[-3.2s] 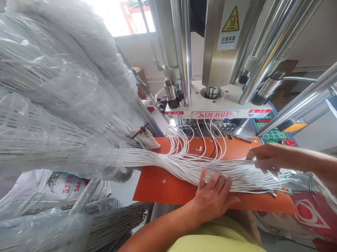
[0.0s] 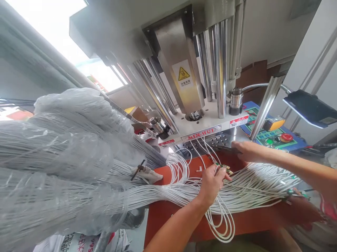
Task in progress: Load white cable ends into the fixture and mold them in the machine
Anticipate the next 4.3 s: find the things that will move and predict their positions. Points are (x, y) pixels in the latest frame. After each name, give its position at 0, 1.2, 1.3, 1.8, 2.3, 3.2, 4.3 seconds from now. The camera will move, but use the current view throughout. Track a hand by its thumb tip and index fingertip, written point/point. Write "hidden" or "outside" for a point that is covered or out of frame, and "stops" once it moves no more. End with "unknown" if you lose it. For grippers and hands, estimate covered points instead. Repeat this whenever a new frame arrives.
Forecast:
dark metal fixture bar: (229, 149) (234, 162) (233, 162) (233, 162) (233, 162) stops
bunch of white cables with green connector ends: (220, 213) (230, 216) (230, 216) (229, 215) (230, 213) (228, 206) (228, 206)
left hand: (226, 168)/(226, 172) (232, 183)/(240, 181) (232, 184)/(240, 181) (232, 181)/(239, 179) (236, 177)/(237, 175) (228, 170)/(231, 168) (231, 171)/(232, 166)
right hand: (239, 152)/(233, 151) (241, 176)/(232, 163) (241, 176)/(232, 163) (241, 176)/(233, 161) (241, 175)/(232, 164) (241, 173)/(237, 171) (240, 173)/(233, 165)

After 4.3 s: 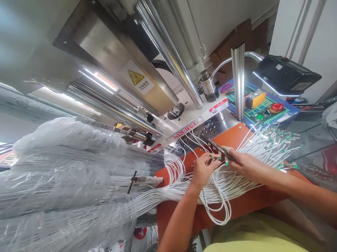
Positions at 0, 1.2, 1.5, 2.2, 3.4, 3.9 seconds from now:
left hand: (220, 161)/(221, 156) (211, 156)/(217, 157) (209, 155)/(217, 155) (201, 149)/(202, 144) (208, 150)/(212, 150) (206, 150)/(211, 150)

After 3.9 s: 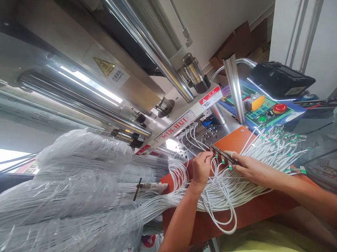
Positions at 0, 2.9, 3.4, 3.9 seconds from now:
dark metal fixture bar: (226, 156) (216, 162) stops
bunch of white cables with green connector ends: (222, 200) (216, 175) stops
bunch of white cables with molded ends: (191, 140) (194, 149) (187, 157) (136, 177)
left hand: (209, 156)/(213, 155) (190, 138)/(192, 140) (184, 150)/(190, 155) (126, 165)/(126, 172)

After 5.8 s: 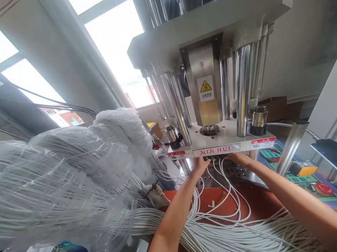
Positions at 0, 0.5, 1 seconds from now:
left hand: (210, 160)/(207, 154) (206, 156)/(207, 153) (216, 161)/(215, 154)

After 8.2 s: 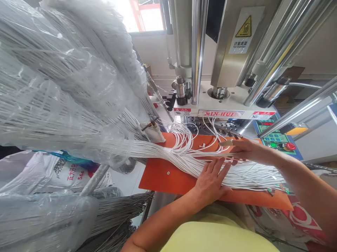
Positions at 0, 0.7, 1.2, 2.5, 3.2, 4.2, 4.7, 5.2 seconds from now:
dark metal fixture bar: (236, 136) (236, 136) (236, 136) (236, 136) (244, 134) (232, 145) (232, 147) (229, 143)
bunch of white cables with green connector ends: (219, 152) (228, 155) (229, 154) (223, 175) (219, 179) (216, 181) (217, 181) (212, 176)
left hand: (232, 190)/(229, 164) (232, 190)/(219, 167) (219, 184)/(209, 169) (245, 166)/(242, 176) (248, 151)/(240, 156) (237, 155)/(231, 156) (236, 154)/(230, 156) (228, 140)/(226, 145)
right hand: (232, 156)/(219, 144) (255, 152)/(257, 156) (257, 155)/(257, 158) (269, 148)/(253, 136) (251, 142)/(245, 135) (238, 153)/(236, 152) (233, 159)/(233, 151) (232, 154)/(235, 152)

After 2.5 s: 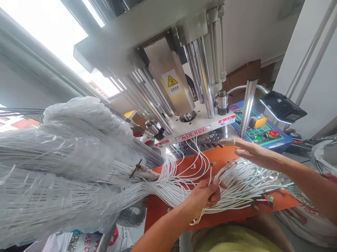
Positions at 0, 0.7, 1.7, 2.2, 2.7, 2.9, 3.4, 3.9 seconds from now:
dark metal fixture bar: (215, 145) (223, 141) (218, 155) (219, 157) (216, 155) stops
bunch of white cables with green connector ends: (205, 196) (207, 200) (212, 202) (213, 201) (209, 197) stops
left hand: (220, 179)/(226, 189) (222, 162)/(223, 166) (223, 166)/(218, 168) (223, 165)/(218, 168) (211, 154)/(213, 157) (211, 154)/(212, 159) (213, 155)/(214, 159) (215, 160)/(216, 164)
right hand: (232, 155)/(220, 146) (231, 147)/(225, 142) (225, 162)/(224, 162) (223, 170)/(221, 161) (221, 166)/(223, 161) stops

